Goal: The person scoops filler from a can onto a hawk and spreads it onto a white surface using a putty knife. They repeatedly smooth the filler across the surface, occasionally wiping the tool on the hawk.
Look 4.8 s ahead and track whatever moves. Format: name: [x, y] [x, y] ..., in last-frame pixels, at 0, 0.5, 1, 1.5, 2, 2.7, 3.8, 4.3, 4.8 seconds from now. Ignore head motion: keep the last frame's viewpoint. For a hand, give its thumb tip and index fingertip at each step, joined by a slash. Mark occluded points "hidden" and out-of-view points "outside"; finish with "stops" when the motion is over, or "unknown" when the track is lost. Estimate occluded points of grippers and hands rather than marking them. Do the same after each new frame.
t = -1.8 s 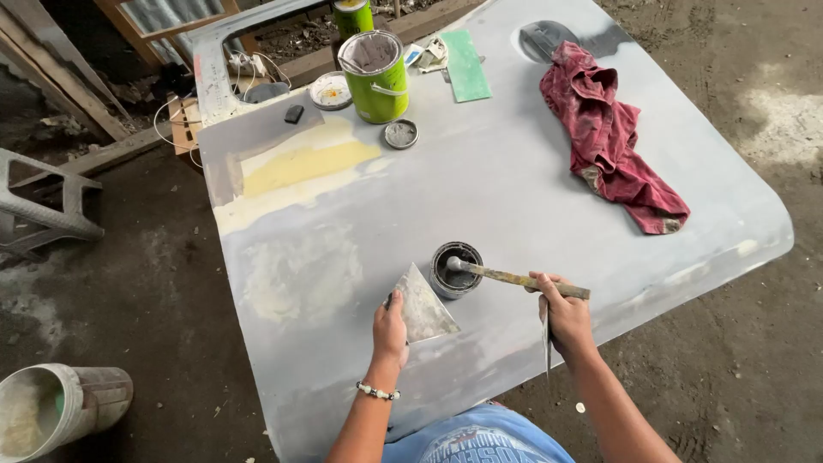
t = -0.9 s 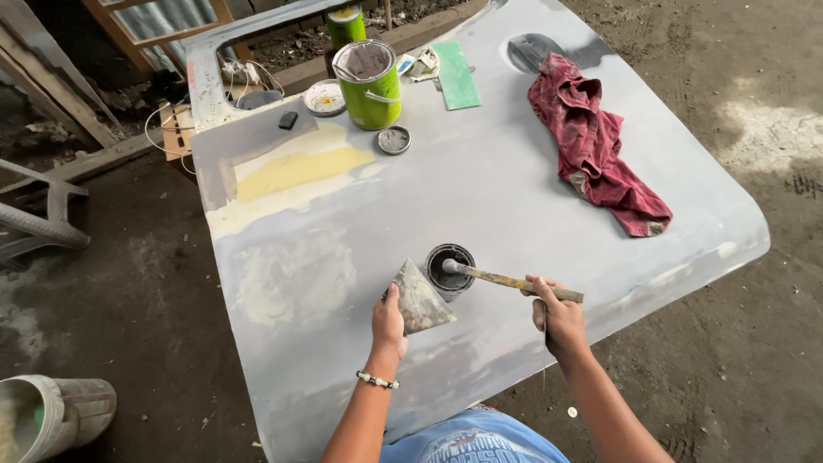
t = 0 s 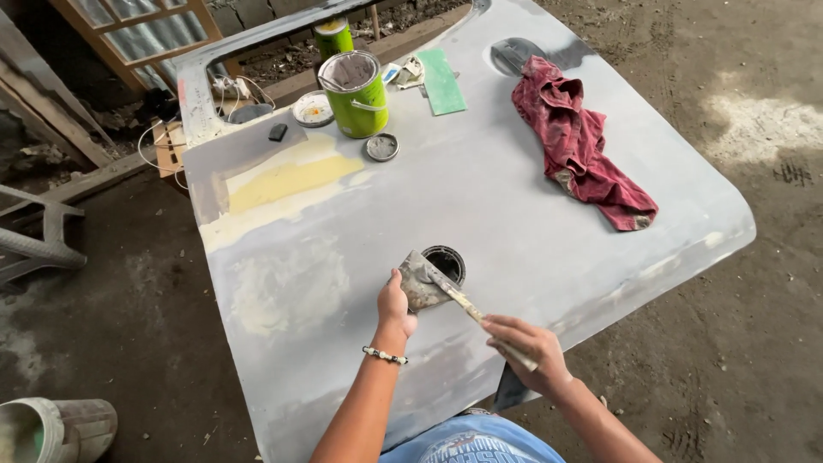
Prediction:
paint-stained stirring stick: [478, 316] [497, 320] [511, 285] [489, 281] [491, 270] stops
mottled gray metal scraper (hawk): [423, 283] [428, 284] [423, 282] [420, 272] [420, 276] [372, 325] [260, 367] [243, 379] [212, 356]
dark metal putty scraper: [514, 387] [540, 389] [538, 359] [521, 354] [494, 390] [406, 307] [320, 370] [291, 326] [326, 366]
left hand: [394, 269]/[413, 267] [400, 266]/[416, 272] [398, 265]/[408, 274] [395, 252]/[409, 258] [392, 254]/[406, 259] [339, 311]/[357, 319] [279, 397]/[263, 369] [200, 387]/[226, 367] [174, 363]/[193, 345]
right hand: [490, 344]/[483, 328] [509, 343]/[499, 335] [523, 292]/[518, 280] [510, 290]/[497, 311] [492, 362]/[486, 367] [428, 302]/[407, 293] [317, 358]/[313, 344] [302, 327]/[299, 303] [329, 359]/[328, 351]

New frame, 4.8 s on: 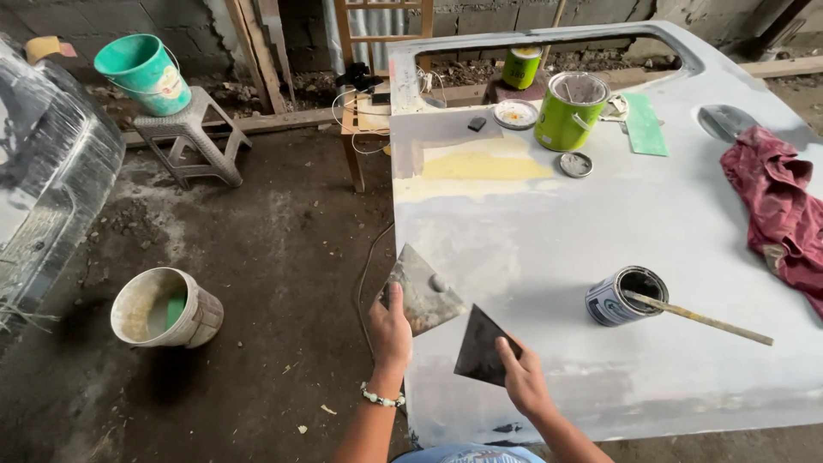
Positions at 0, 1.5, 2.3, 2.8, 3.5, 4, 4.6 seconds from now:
mottled gray metal scraper (hawk): [419, 292] [403, 364] [402, 365] [395, 362] [395, 361] [388, 357] [372, 373]
dark metal putty scraper: [485, 347] [409, 249] [400, 247] [404, 248] [400, 257] [404, 273] [406, 307]
left hand: [395, 283]/[400, 276] [383, 360]/[387, 356] [394, 372]/[394, 361] [387, 368]/[392, 356] [387, 366]/[383, 349] [383, 364]/[367, 338] [367, 381]/[350, 354]
right hand: [495, 341]/[487, 334] [415, 252]/[404, 246] [406, 247]/[399, 246] [417, 253]/[409, 248] [413, 259]/[400, 253] [414, 282]/[400, 269] [418, 320]/[402, 302]

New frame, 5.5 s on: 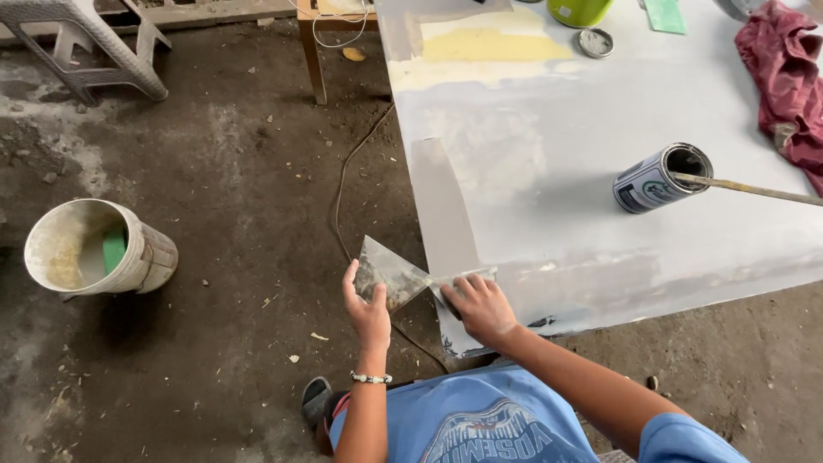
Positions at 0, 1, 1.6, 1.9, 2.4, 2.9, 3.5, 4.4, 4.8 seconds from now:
mottled gray metal scraper (hawk): [386, 277] [410, 267] [419, 258] [421, 260] [420, 270] [420, 288] [416, 253] [402, 262] [404, 263]
dark metal putty scraper: [453, 289] [448, 142] [447, 145] [455, 171] [474, 243] [511, 289] [481, 297] [424, 141] [429, 169]
left hand: [380, 284]/[356, 261] [404, 276]/[380, 253] [411, 267]/[390, 242] [412, 268]/[391, 244] [413, 280]/[391, 253] [412, 296]/[392, 269] [409, 259]/[383, 239] [394, 266]/[372, 248] [395, 268]/[373, 248]
right hand: [468, 310]/[445, 285] [473, 143]/[452, 138] [470, 147]/[450, 144] [474, 176]/[455, 166] [486, 251]/[469, 237] [514, 297]/[489, 280] [488, 295]/[476, 279] [445, 138]/[426, 140] [447, 174]/[429, 167]

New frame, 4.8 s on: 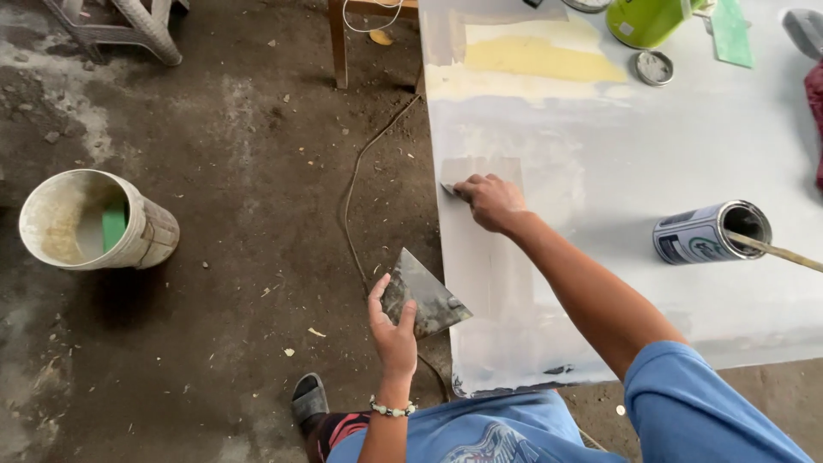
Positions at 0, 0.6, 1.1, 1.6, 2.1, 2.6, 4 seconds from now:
mottled gray metal scraper (hawk): [422, 296] [421, 315] [413, 330] [436, 313] [426, 302] [415, 285] [417, 287]
dark metal putty scraper: [457, 190] [466, 280] [493, 338] [496, 367] [495, 196] [445, 162] [476, 230]
left hand: [412, 301]/[389, 275] [411, 322]/[388, 293] [404, 336]/[380, 309] [425, 318]/[401, 289] [415, 309]/[390, 282] [406, 288]/[383, 267] [408, 295]/[383, 271]
right hand: [476, 199]/[457, 188] [475, 290]/[457, 272] [508, 353]/[482, 329] [504, 374]/[494, 350] [511, 209]/[487, 188] [469, 168]/[442, 157] [491, 233]/[471, 223]

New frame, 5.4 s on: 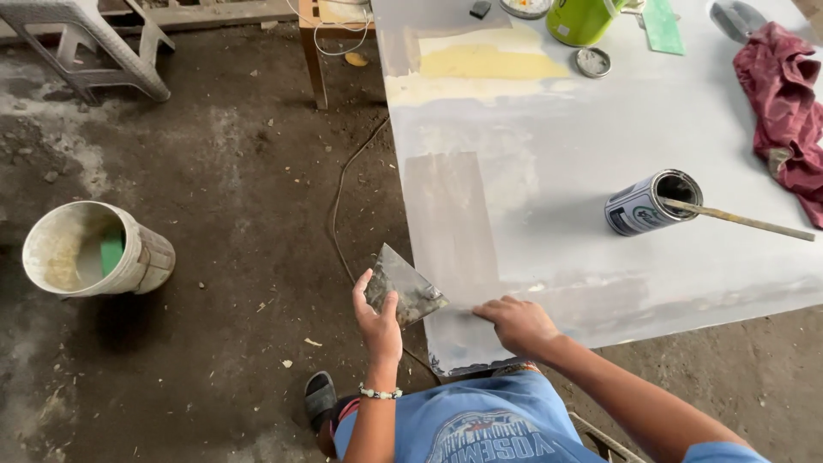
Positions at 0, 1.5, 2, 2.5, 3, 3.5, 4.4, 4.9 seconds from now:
mottled gray metal scraper (hawk): [401, 288] [470, 262] [476, 236] [474, 233] [466, 235] [458, 243] [453, 255] [451, 250]
dark metal putty scraper: [486, 313] [501, 158] [480, 143] [473, 149] [480, 174] [502, 237] [495, 138] [480, 148]
left hand: [393, 293]/[371, 270] [459, 271]/[446, 246] [466, 241]/[448, 220] [464, 242]/[446, 219] [457, 243]/[439, 221] [447, 250]/[425, 229] [443, 261]/[421, 241] [441, 257]/[420, 237]
right hand: [502, 324]/[476, 309] [513, 165]/[502, 155] [497, 147]/[479, 143] [494, 154]/[475, 148] [502, 180]/[482, 169] [518, 248]/[499, 231] [516, 147]/[491, 140] [505, 148]/[481, 147]

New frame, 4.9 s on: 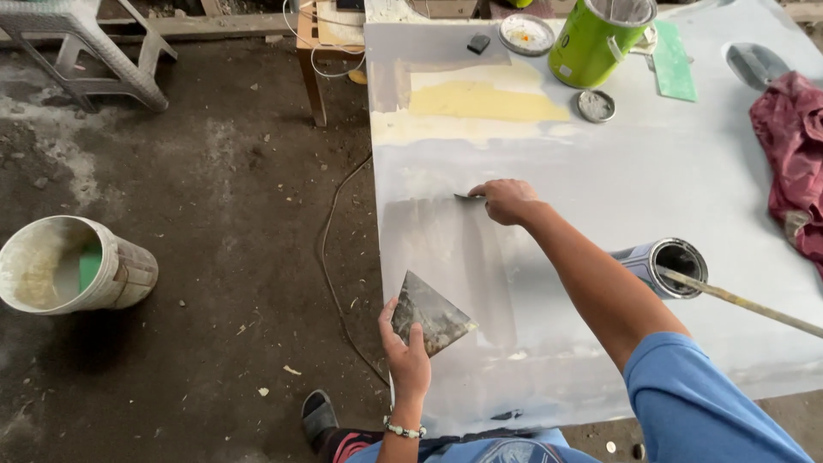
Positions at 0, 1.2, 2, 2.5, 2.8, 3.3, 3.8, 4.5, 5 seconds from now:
mottled gray metal scraper (hawk): [428, 315] [416, 335] [456, 344] [488, 307] [508, 313] [494, 320] [500, 310] [487, 307] [470, 329]
dark metal putty scraper: [469, 197] [486, 359] [519, 344] [525, 354] [543, 268] [510, 196] [506, 207] [524, 289] [528, 259]
left hand: [416, 324]/[396, 298] [405, 345]/[385, 316] [444, 349]/[427, 318] [479, 325]/[460, 297] [500, 335]/[496, 304] [484, 334]/[466, 308] [491, 322]/[471, 297] [477, 322]/[456, 296] [462, 341]/[438, 315]
right hand: [496, 200]/[472, 195] [499, 373]/[481, 351] [524, 361]/[515, 334] [537, 359]/[528, 341] [554, 275]/[544, 257] [534, 200]/[510, 193] [530, 212]/[509, 203] [540, 303]/[522, 284] [546, 267]/[524, 254]

